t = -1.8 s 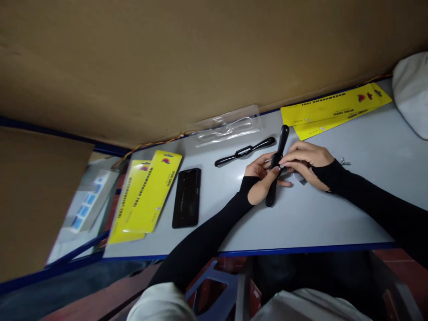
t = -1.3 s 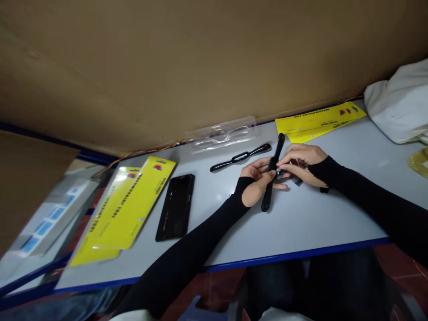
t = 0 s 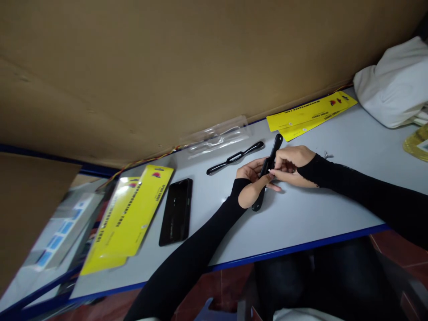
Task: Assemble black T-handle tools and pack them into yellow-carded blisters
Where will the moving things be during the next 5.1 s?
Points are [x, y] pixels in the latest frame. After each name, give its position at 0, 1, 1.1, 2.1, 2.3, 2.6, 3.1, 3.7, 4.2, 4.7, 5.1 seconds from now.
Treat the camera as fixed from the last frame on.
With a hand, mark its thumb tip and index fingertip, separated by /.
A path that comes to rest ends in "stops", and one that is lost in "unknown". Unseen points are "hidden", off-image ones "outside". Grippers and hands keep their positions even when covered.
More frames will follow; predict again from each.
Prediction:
right hand: [272, 173]/[281, 171] [275, 170]/[269, 171] [275, 168]/[270, 172] [272, 172]/[277, 169] [271, 173]/[281, 172] [274, 172]/[281, 171] [266, 169]/[281, 172] [269, 170]/[271, 171] [276, 167]/[271, 176] [273, 169]/[274, 168] [277, 172]/[273, 176]

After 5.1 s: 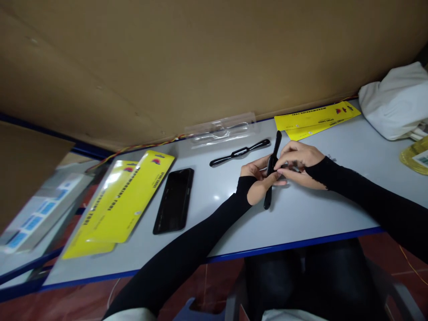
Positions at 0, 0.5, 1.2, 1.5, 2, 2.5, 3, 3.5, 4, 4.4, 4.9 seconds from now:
right hand: [281, 170]/[278, 174] [283, 169]/[276, 172] [281, 170]/[277, 173] [278, 170]/[275, 170] [272, 165]/[289, 168] [280, 165]/[282, 163] [275, 167]/[279, 166] [269, 171]/[287, 172] [278, 172]/[276, 169] [272, 169]/[286, 167] [275, 170]/[288, 175]

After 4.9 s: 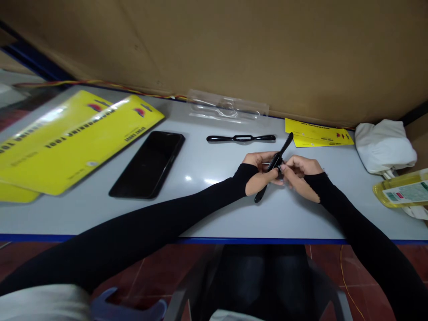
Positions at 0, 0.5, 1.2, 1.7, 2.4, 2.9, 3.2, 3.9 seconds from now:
left hand: [286, 174]/[288, 159] [287, 180]/[293, 165] [288, 181]/[295, 164] [289, 176]/[293, 160] [289, 179]/[293, 165] stops
right hand: [276, 168]/[285, 177] [280, 170]/[284, 165] [274, 170]/[286, 160] [284, 168]/[283, 154] [283, 172]/[290, 179] [276, 169]/[289, 167] [280, 178]/[288, 166] [280, 172]/[289, 161]

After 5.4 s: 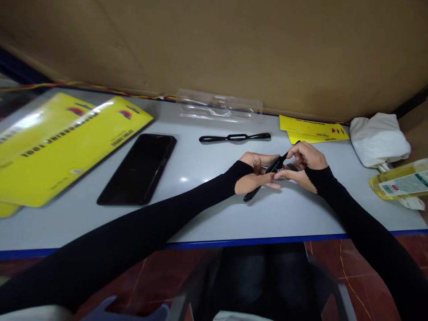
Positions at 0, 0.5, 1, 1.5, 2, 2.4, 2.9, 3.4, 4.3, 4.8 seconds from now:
black two-handled tool: [274, 168] [273, 164] [274, 163] [274, 161] [273, 153] [290, 146] [300, 152] [300, 153] [277, 172] [276, 179]
clear plastic blister: [220, 109] [220, 109] [220, 109] [220, 109] [220, 109] [220, 109] hidden hidden [271, 177] [276, 186]
left hand: [283, 177]/[290, 160] [282, 174]/[288, 157] [285, 173]/[289, 158] [283, 164]/[286, 155] [282, 153]/[281, 142] [292, 148]/[286, 139] unknown
right hand: [273, 172]/[289, 160] [272, 164]/[285, 159] [278, 162]/[281, 159] [276, 164]/[281, 167] [271, 161]/[282, 150] [294, 146]/[284, 147] [298, 141]/[295, 147] [294, 140]/[293, 144] [302, 145]/[301, 142] [320, 129]/[334, 132]

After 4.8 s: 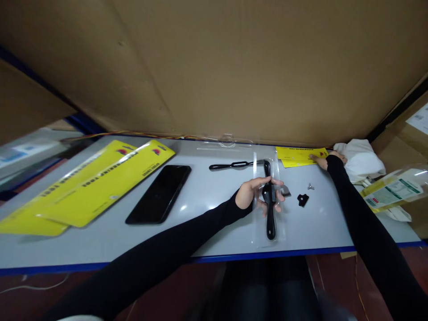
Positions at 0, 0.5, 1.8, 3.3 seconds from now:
black two-handled tool: [270, 196] [270, 208] [266, 217] [225, 243]
clear plastic blister: [269, 202] [268, 211] [264, 218] [237, 237]
yellow backing card: [302, 154] [323, 141] [324, 150] [265, 204]
left hand: [272, 177]/[282, 186] [278, 199]/[288, 198] [278, 214]/[288, 215] [273, 200]/[290, 205]
right hand: [308, 153]/[320, 154] [340, 135]/[342, 138] [343, 132]/[344, 130] [293, 186]/[291, 183]

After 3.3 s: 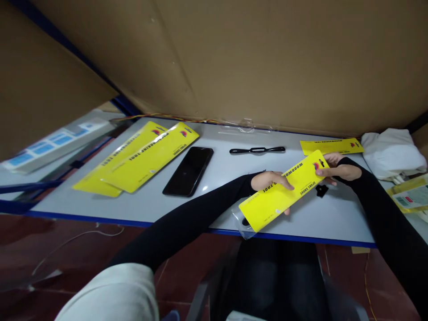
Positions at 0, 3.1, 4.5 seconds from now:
clear plastic blister: [245, 127] [245, 127] [286, 171]
yellow backing card: [284, 191] [152, 149] [152, 149]
left hand: [294, 187]/[310, 194] [233, 137]/[228, 127] [274, 156]/[276, 155]
right hand: [315, 175]/[311, 173] [306, 164]/[308, 166] [314, 145]/[315, 157]

